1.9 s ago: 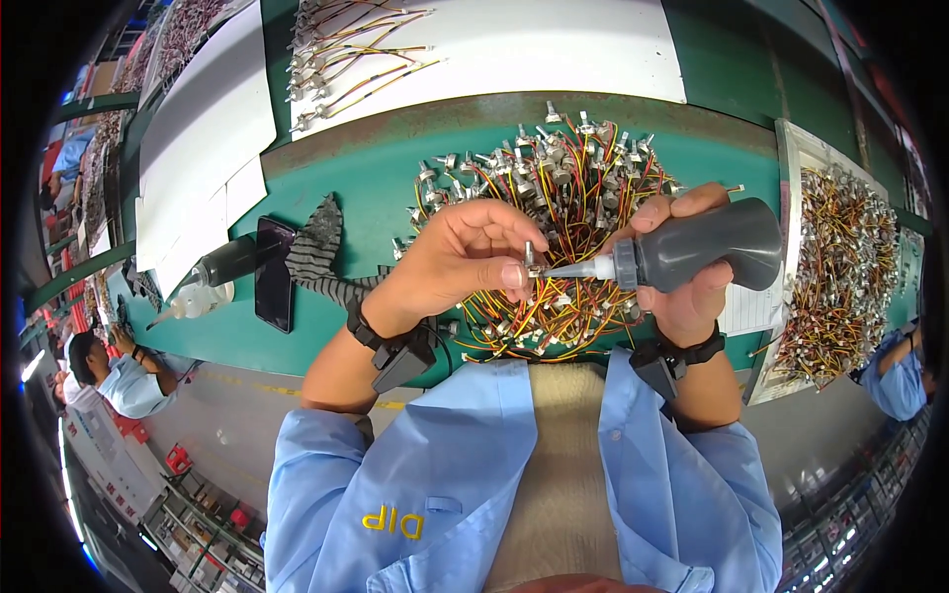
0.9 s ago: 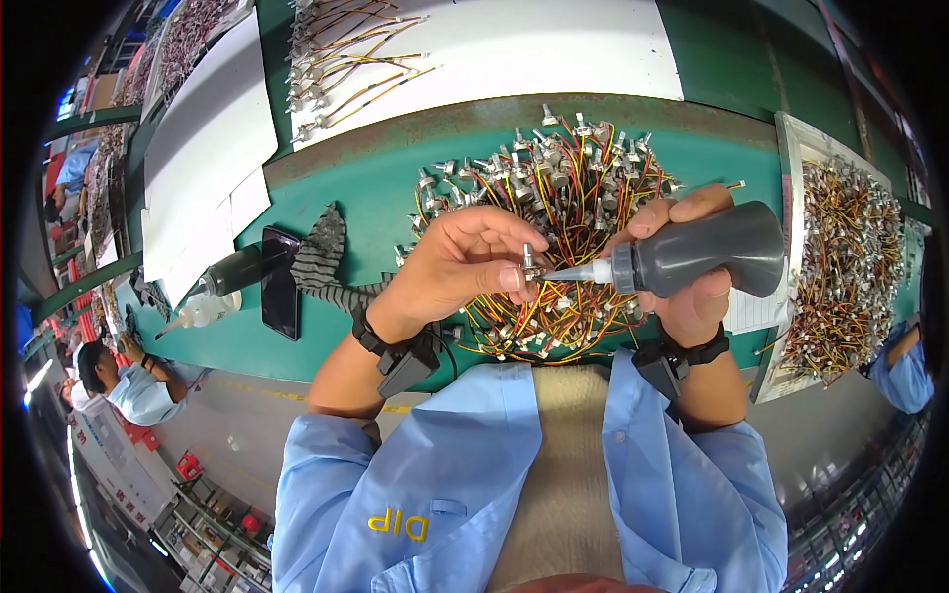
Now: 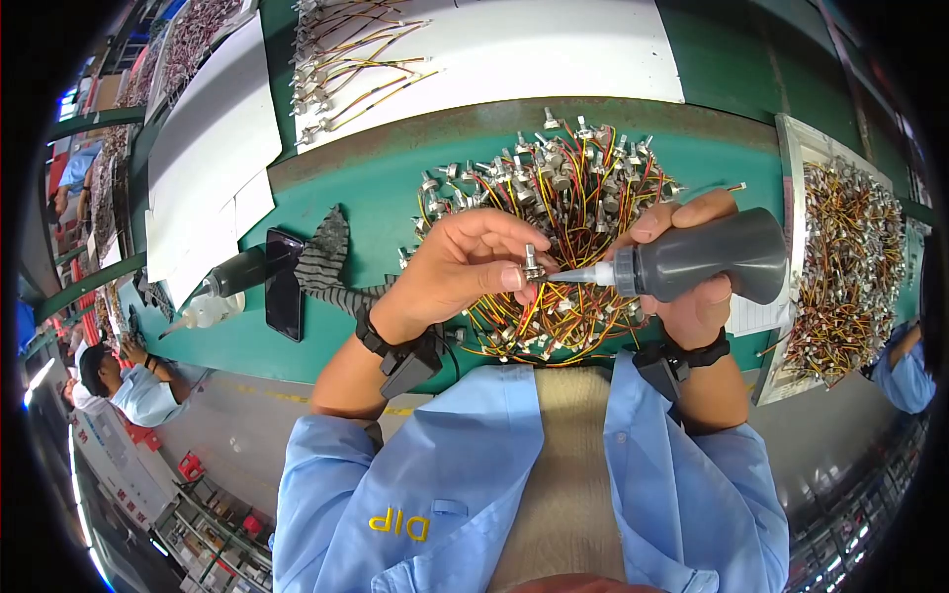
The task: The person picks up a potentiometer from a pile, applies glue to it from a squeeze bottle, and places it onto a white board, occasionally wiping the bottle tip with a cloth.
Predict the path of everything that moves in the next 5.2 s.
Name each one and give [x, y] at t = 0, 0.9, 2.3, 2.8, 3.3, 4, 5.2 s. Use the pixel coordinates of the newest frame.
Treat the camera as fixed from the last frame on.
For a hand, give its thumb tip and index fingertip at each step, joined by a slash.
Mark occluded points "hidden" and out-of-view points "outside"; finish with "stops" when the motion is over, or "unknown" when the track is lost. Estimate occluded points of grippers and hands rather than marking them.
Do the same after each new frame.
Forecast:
dark grey squeeze glue bottle: [697, 258] [741, 212] [734, 191] [737, 198] [732, 201] [696, 228] [661, 274]
grey striped cloth: [334, 274] [334, 274] [334, 274] [366, 295] [380, 293] [545, 280] [498, 291]
wired potentiometer: [532, 270] [366, 130] outside hidden hidden hidden hidden
left hand: [518, 276]/[536, 243] [342, 145]/[358, 121] outside [318, 275]/[308, 254] [355, 255]/[346, 233] [544, 254]/[528, 216] [462, 260]/[478, 236]
right hand: [723, 295]/[680, 214] [787, 216]/[732, 171] [771, 190]/[724, 155] [774, 196]/[726, 161] [775, 206]/[720, 160] [724, 257]/[673, 168] [661, 345]/[648, 236]

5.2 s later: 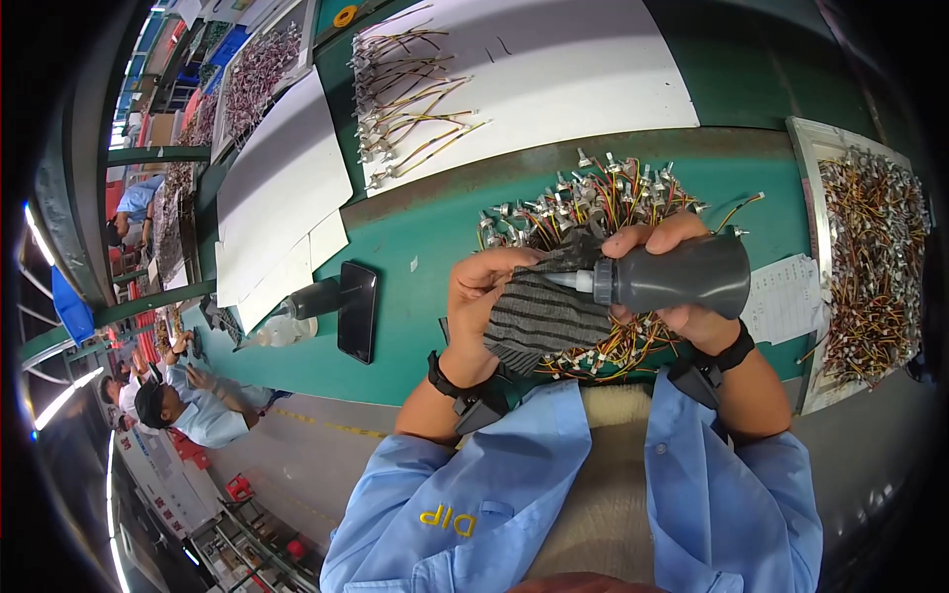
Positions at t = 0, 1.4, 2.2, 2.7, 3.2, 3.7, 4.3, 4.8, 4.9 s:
dark grey squeeze glue bottle: [672, 277] [749, 211] [768, 199] [721, 244] [722, 250] stops
grey striped cloth: [546, 308] [437, 281] stops
wired potentiometer: hidden hidden [467, 204] [593, 273] stops
left hand: [514, 281]/[527, 262] [531, 182]/[538, 156] [470, 222]/[460, 190] [586, 281]/[595, 244] [572, 278]/[583, 238] stops
right hand: [676, 337]/[659, 247] [787, 227]/[731, 165] [805, 209]/[757, 157] [767, 267]/[692, 204] [764, 277]/[705, 206] [755, 282]/[701, 209] [750, 290]/[703, 213] stops

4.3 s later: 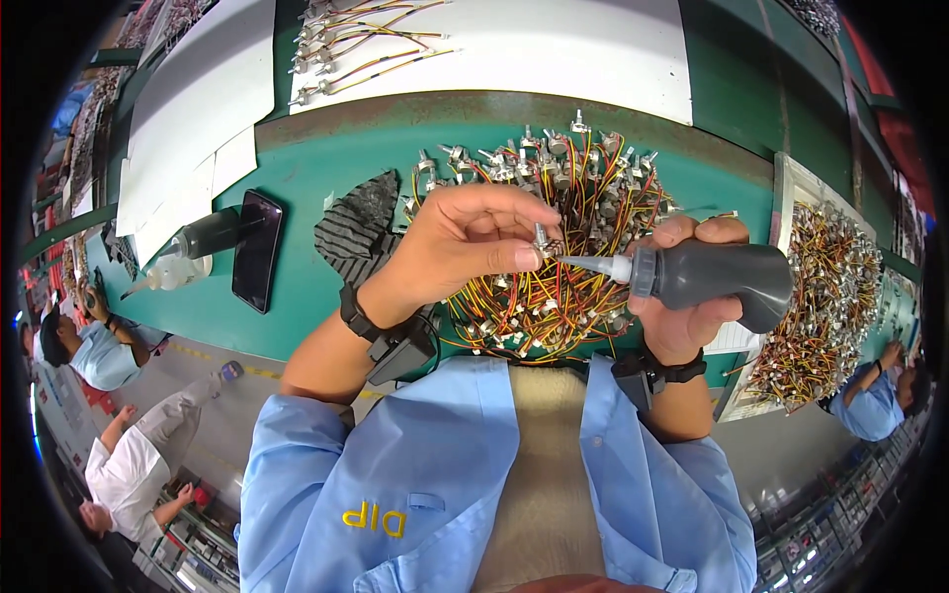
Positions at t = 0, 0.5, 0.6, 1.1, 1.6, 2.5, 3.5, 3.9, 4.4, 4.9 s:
dark grey squeeze glue bottle: [709, 277] [709, 277] [710, 277] [710, 277] [710, 277] [712, 275] [755, 227] [744, 225] stops
wired potentiometer: [544, 249] [544, 248] [544, 247] [543, 247] [543, 247] [543, 247] outside outside outside outside
right hand: [738, 325]/[700, 225] [739, 324]/[701, 225] [739, 324]/[701, 225] [738, 321]/[701, 224] [735, 326]/[701, 225] [740, 319]/[705, 224] [785, 237]/[756, 191] [774, 236]/[738, 195] [772, 230]/[734, 187] [777, 232]/[739, 186]

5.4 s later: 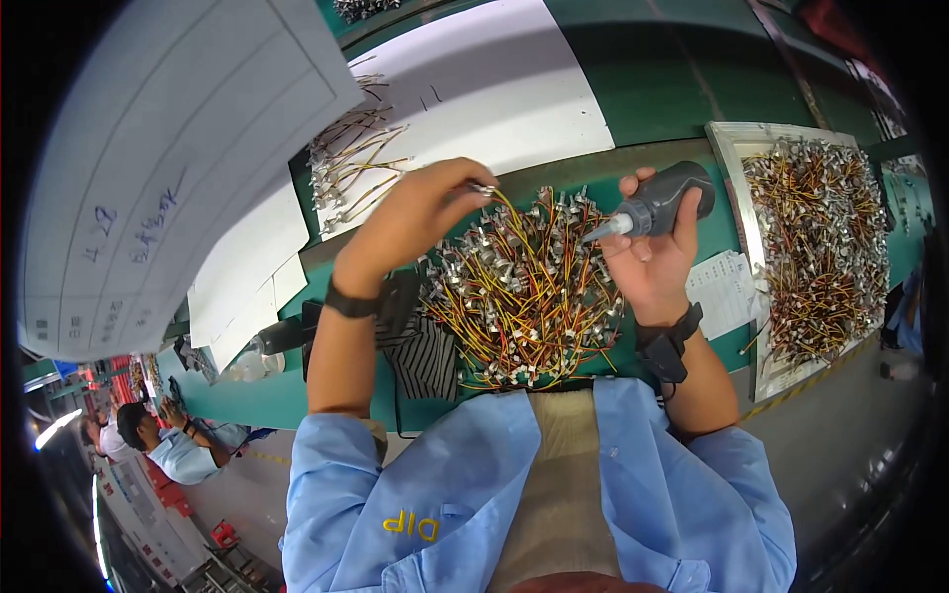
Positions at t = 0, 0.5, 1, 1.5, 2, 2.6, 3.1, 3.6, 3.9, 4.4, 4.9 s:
dark grey squeeze glue bottle: [661, 200] [657, 208] [609, 258] [603, 266] [605, 266] [603, 264] [602, 266] [606, 264] [607, 266] [635, 230] [660, 201]
wired potentiometer: [486, 188] [498, 302] [505, 317] [502, 318] [499, 317] [498, 314] [495, 314] [494, 313] [494, 313] [457, 293] [296, 90]
left hand: [488, 204]/[493, 189] [490, 313]/[501, 291] [501, 326]/[507, 304] stops
right hand: [699, 192]/[646, 170] [699, 200]/[638, 181] [649, 273]/[590, 226] [638, 292]/[586, 237] [636, 287]/[589, 239] [630, 287]/[585, 236] [631, 290]/[586, 239] [630, 283]/[589, 236] [631, 287]/[590, 240] [673, 235]/[616, 201] [691, 189]/[643, 176]

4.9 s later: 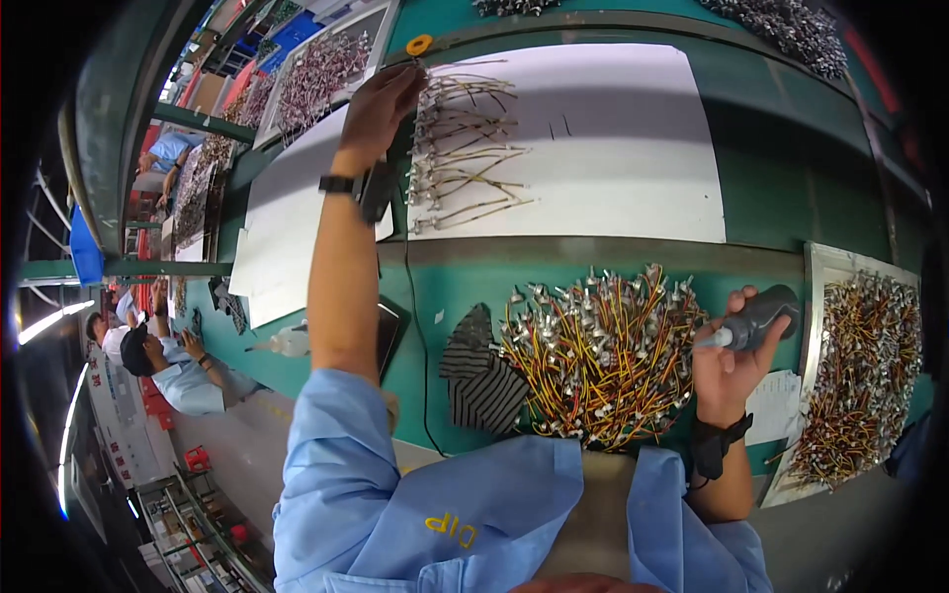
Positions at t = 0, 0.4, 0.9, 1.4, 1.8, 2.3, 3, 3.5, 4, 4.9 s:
dark grey squeeze glue bottle: [758, 320] [753, 321] [750, 325] [750, 325] [754, 326] [752, 326] [759, 319] [761, 318] [763, 325] [696, 373]
wired potentiometer: [423, 73] [435, 67] [430, 68] [430, 73] [452, 66] [444, 67] [486, 87] hidden hidden hidden
wired potentiometer: hidden hidden hidden hidden hidden hidden hidden [517, 324] [508, 410] [580, 362]
left hand: [401, 71]/[414, 69] [437, 69]/[436, 68] [431, 67]/[431, 58] [434, 77]/[431, 73] [450, 67]/[440, 71] [441, 68]/[429, 72] [607, 290]/[629, 277] [520, 330]/[532, 301] [504, 423]/[517, 397] [573, 366]/[590, 349]
right hand: [787, 318]/[752, 291] [780, 323]/[744, 301] [776, 320]/[740, 300] [780, 318]/[744, 295] [783, 326]/[744, 300] [782, 325]/[739, 298] [791, 316]/[753, 286] [793, 315]/[753, 287] [797, 323]/[759, 297] [724, 401]/[691, 338]

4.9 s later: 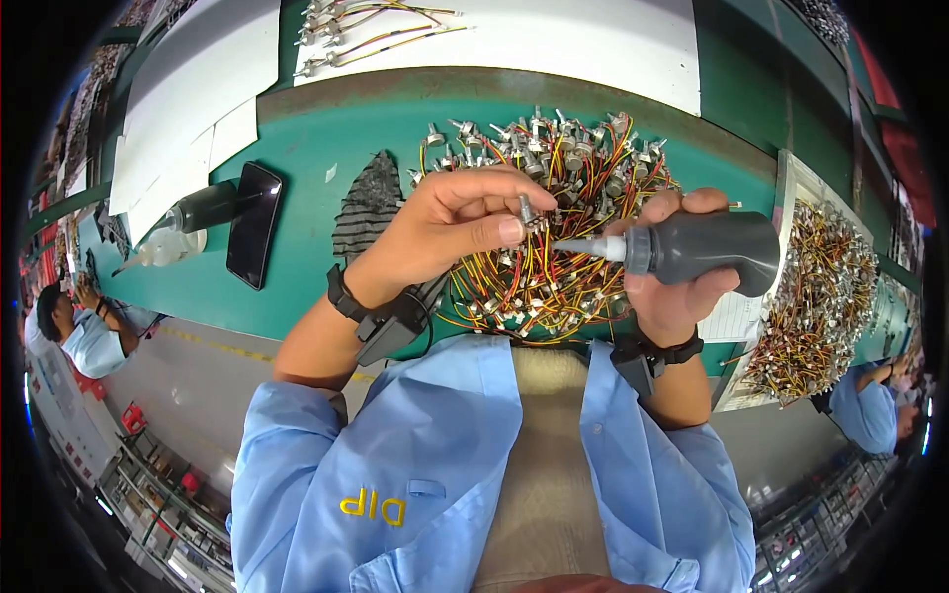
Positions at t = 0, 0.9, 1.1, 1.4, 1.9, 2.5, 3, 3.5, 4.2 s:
dark grey squeeze glue bottle: [700, 249] [695, 249] [696, 250] [697, 249] [695, 249] [698, 248] [696, 249] [742, 216] [729, 211]
wired potentiometer: [531, 221] [531, 227] [532, 228] [532, 231] [531, 231] [532, 230] [532, 229] [418, 109] [327, 66]
left hand: [521, 225]/[544, 204] [522, 238]/[547, 217] [522, 238]/[547, 217] [521, 240]/[545, 215] [520, 241]/[542, 214] [521, 239]/[545, 213] [520, 236]/[540, 214] [396, 121]/[417, 99] [339, 67]/[342, 57]
right hand: [738, 291]/[691, 203] [732, 294]/[686, 200] [732, 293]/[685, 198] [731, 288]/[683, 200] [727, 286]/[681, 198] [729, 287]/[684, 197] [726, 284]/[681, 198] [779, 228]/[737, 175] [766, 218]/[721, 169]

